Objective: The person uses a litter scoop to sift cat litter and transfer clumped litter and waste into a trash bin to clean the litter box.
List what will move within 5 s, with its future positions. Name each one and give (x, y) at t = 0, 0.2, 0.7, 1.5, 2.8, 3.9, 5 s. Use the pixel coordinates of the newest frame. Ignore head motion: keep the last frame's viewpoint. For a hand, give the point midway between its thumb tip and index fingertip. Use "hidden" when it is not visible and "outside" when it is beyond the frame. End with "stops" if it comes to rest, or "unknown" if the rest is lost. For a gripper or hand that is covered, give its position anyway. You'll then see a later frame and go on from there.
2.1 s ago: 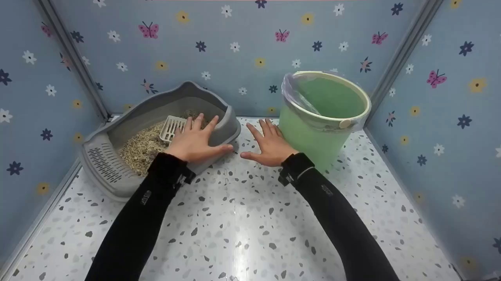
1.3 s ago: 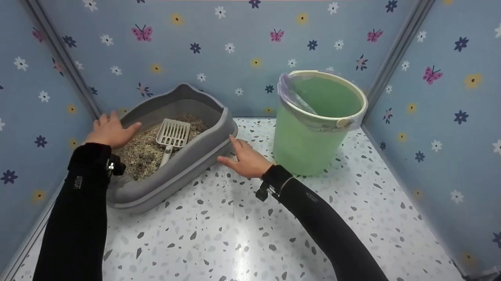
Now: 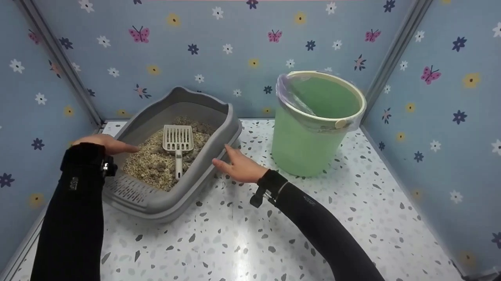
gray plastic litter box: (168, 154) (171, 155) (176, 156) (188, 158) (213, 169) (223, 174) (223, 175)
left hand: (118, 142) (121, 145) (125, 160) (137, 147) (160, 160) (168, 165) (169, 152)
right hand: (215, 148) (215, 147) (216, 148) (229, 148) (254, 152) (263, 158) (235, 167)

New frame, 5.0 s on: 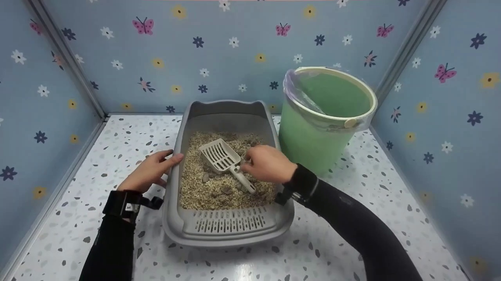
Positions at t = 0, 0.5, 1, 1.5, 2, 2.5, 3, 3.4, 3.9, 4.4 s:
white slotted litter scoop: (225, 160) (223, 159) (220, 155) (223, 148) (245, 164) (260, 175) (263, 180) (265, 184) stops
right hand: (240, 165) (236, 175) (236, 167) (239, 148) (260, 144) (271, 150) (272, 153) (271, 156) (272, 159) (269, 160)

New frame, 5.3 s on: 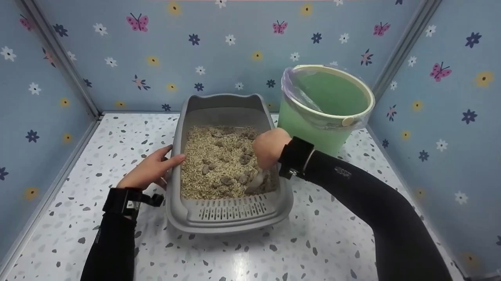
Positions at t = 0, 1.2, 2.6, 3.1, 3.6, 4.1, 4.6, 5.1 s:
white slotted litter scoop: (258, 180) (214, 177) (204, 166) (214, 149) (221, 136) (221, 128) (221, 125) (221, 120)
right hand: (263, 153) (228, 179) (220, 164) (229, 155) (233, 149) (231, 145) (231, 143) (230, 139)

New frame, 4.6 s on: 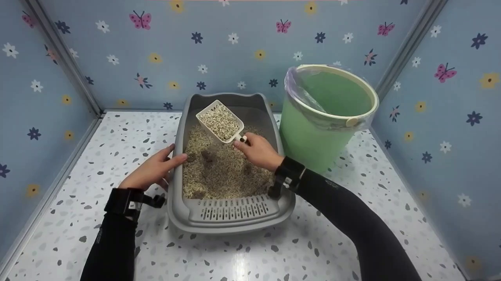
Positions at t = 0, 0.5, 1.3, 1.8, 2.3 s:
white slotted litter scoop: (223, 124) (224, 120) (225, 126) (236, 153) (247, 148)
right hand: (233, 142) (233, 139) (237, 141) (250, 153) (262, 152)

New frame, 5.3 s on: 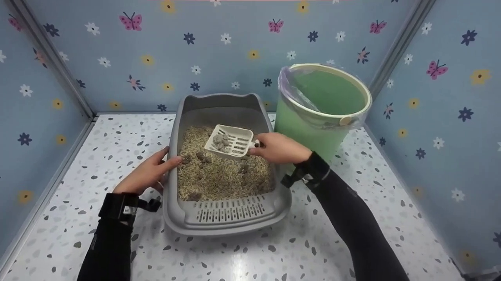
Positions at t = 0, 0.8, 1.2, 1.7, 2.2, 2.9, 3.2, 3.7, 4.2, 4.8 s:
white slotted litter scoop: (233, 142) (234, 151) (241, 141) (261, 108) (291, 78) (317, 79) (316, 82) (319, 77) (279, 96) (256, 150)
right hand: (253, 149) (252, 152) (258, 145) (282, 117) (308, 94) (328, 94) (335, 91) (344, 85) (298, 102) (262, 128)

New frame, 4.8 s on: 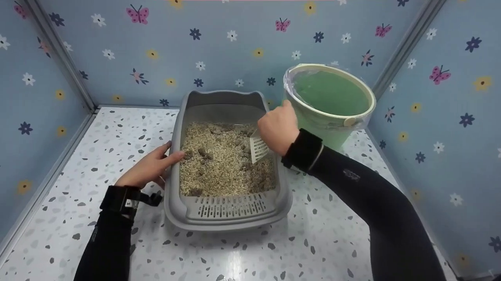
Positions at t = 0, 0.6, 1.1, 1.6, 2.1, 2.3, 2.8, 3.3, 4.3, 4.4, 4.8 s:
white slotted litter scoop: (260, 148) (261, 160) (255, 153) (256, 160) (253, 159) (251, 157) (241, 158) (228, 158) (214, 155) (213, 154) (208, 154)
right hand: (266, 126) (255, 129) (253, 130) (256, 136) (256, 133) (256, 130) (248, 141) (238, 144) (221, 147) stops

